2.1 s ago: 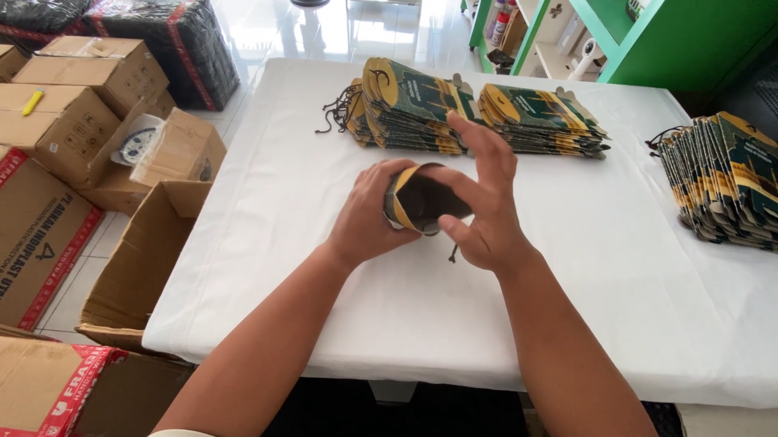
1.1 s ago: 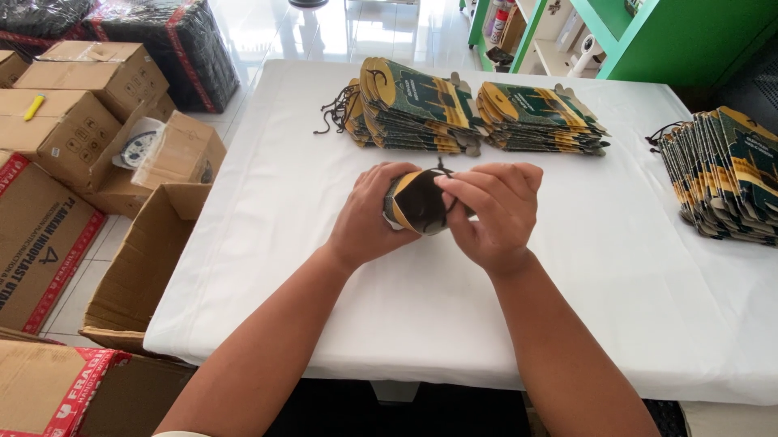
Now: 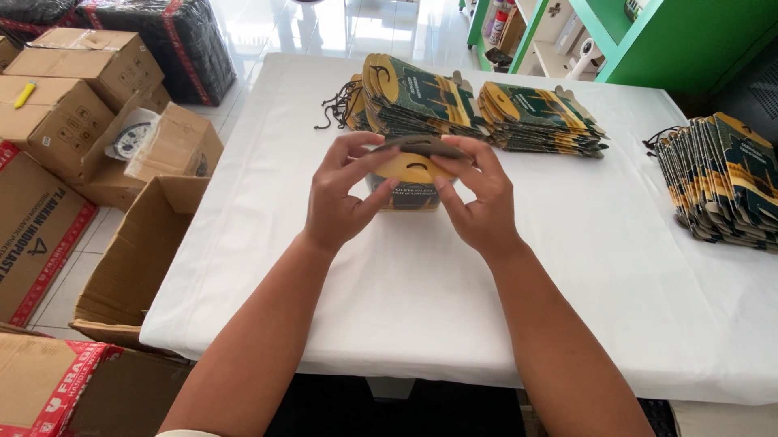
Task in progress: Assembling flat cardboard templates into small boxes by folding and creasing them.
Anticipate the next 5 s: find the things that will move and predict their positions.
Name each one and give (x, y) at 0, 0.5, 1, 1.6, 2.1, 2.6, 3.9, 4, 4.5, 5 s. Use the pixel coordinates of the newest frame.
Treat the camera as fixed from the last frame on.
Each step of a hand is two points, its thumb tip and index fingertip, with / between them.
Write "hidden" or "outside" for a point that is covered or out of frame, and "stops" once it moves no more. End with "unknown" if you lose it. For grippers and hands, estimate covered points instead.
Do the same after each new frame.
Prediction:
green and gold cardboard gift box: (411, 176) (408, 181) (406, 182) (406, 188) (411, 188) (416, 188) (151, 303) (151, 303) hidden hidden
left hand: (400, 177)/(397, 150) (398, 185)/(389, 170) (395, 178)/(372, 135) (399, 179)/(391, 174) (406, 178)/(411, 167) (409, 177)/(408, 166) (107, 198)/(54, 198) (140, 171)/(91, 160) (411, 212)/(410, 184) (410, 215)/(405, 203)
right hand: (436, 174)/(429, 155) (431, 187)/(435, 162) (436, 180)/(451, 142) (435, 180)/(445, 178) (434, 179)/(421, 157) (443, 176)/(446, 159) (419, 200)/(419, 185) (414, 201)/(416, 190) (425, 180)/(438, 153) (450, 126)/(455, 130)

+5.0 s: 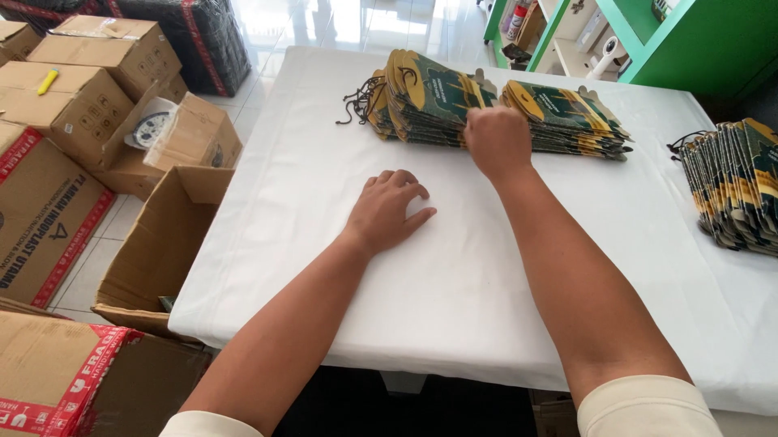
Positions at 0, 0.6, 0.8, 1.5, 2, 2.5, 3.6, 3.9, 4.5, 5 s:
green and gold cardboard gift box: (442, 87) (462, 104) (437, 160) (420, 165) (433, 169) (433, 186) (430, 183) (431, 182) (437, 181) (439, 178)
left hand: (430, 210)/(425, 198) (398, 180)/(401, 157) (384, 147)/(395, 137) (454, 211)/(398, 119) (446, 217)/(400, 131) (430, 208)/(431, 177) (391, 159)/(406, 146) (433, 214)/(440, 168) (429, 218)/(428, 178) (431, 216)/(432, 196)
right hand: (471, 123)/(476, 127) (522, 97)/(501, 102) (472, 159)/(470, 141) (438, 198)/(429, 139) (447, 198)/(456, 178) (442, 194)/(449, 179) (454, 201)/(472, 164) (435, 234)/(455, 176) (436, 209)/(441, 183) (435, 206)/(433, 190)

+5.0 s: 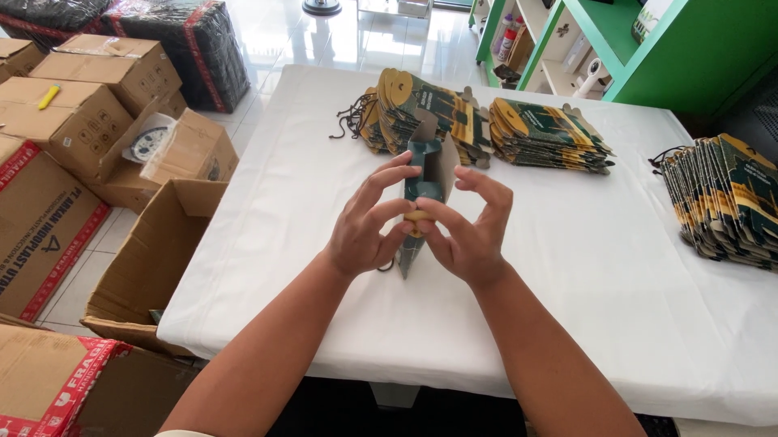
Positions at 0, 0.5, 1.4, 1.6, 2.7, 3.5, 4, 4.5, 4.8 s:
green and gold cardboard gift box: (424, 192) (415, 163) (425, 172) (418, 172) (411, 171) (433, 180) (428, 182) stops
left hand: (416, 228)/(417, 208) (388, 186)/(355, 128) (430, 224)/(431, 193) (415, 215)/(420, 184) (427, 218)/(402, 193) (410, 196)/(414, 181) (413, 206)/(405, 193) stops
right hand: (421, 219)/(419, 203) (440, 195)/(456, 179) (431, 203)/(428, 194) (424, 209)/(427, 202) (421, 229)/(406, 188) (427, 195)/(439, 181) (424, 193)/(438, 197) (431, 189)/(440, 200) (428, 194)/(440, 204)

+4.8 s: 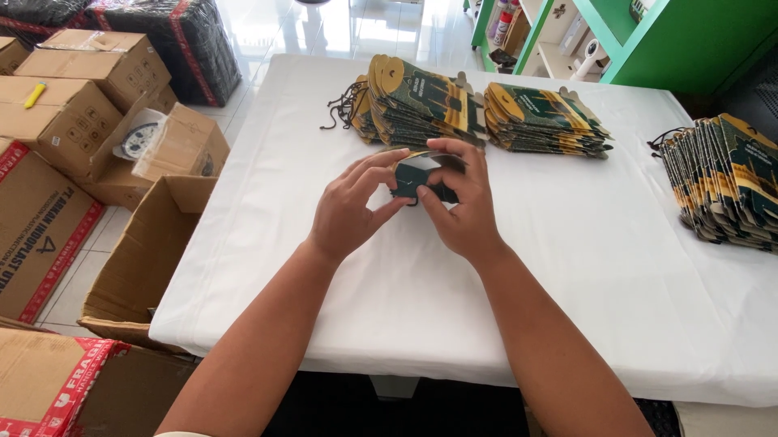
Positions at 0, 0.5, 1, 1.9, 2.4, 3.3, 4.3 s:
green and gold cardboard gift box: (423, 176) (422, 176) (400, 170) (407, 177) (400, 176) (393, 172) (405, 157)
left hand: (411, 199)/(393, 187) (411, 199)/(396, 186) (404, 186)/(397, 164) (414, 194)/(416, 177) (407, 190)/(401, 183) (401, 182)/(393, 182) (386, 172)/(378, 154)
right hand: (419, 184)/(431, 194) (419, 183)/(431, 193) (424, 187)/(418, 159) (426, 181)/(433, 181) (412, 188)/(410, 174) (409, 196)/(404, 169) (430, 178)/(437, 156)

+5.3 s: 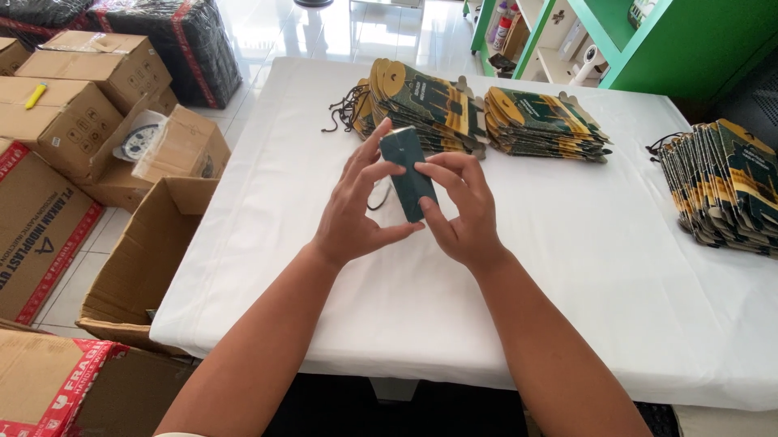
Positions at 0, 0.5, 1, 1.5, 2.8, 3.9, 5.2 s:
green and gold cardboard gift box: (407, 174) (415, 180) (417, 181) (413, 181) (413, 182) (420, 157) (416, 182)
left hand: (429, 228)/(405, 169) (425, 234)/(410, 198) (424, 222)/(408, 196) (409, 196)/(396, 158) (414, 203)/(390, 167) (404, 182)/(356, 130) (428, 222)/(399, 162)
right hand: (421, 195)/(417, 163) (424, 186)/(433, 167) (389, 225)/(435, 143) (409, 196)/(428, 143) (420, 205)/(444, 158) (461, 159)/(464, 150) (439, 199)/(435, 204)

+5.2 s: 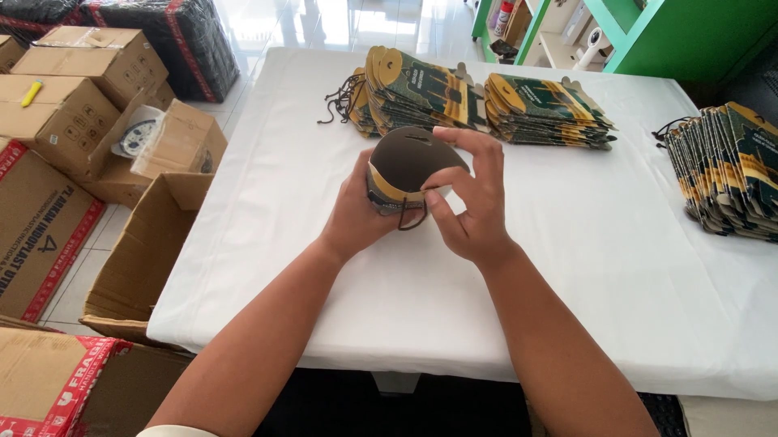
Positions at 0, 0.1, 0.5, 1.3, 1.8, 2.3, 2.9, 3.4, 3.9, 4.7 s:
left hand: (425, 214)/(394, 153) (425, 214)/(394, 154) (424, 216)/(395, 155) (427, 221)/(404, 157) (425, 212)/(364, 122) (406, 187)/(390, 144) (394, 174)/(389, 157) (388, 172)/(383, 155) (387, 172)/(383, 155) (402, 181)/(400, 162)
right hand: (434, 190)/(430, 195) (440, 186)/(432, 191) (515, 164)/(506, 155) (474, 199)/(436, 165) (445, 160)/(453, 136) (443, 159)/(441, 153) (429, 176)/(440, 146) (429, 174)/(440, 144) (427, 172)/(442, 154) (420, 173)/(419, 157)

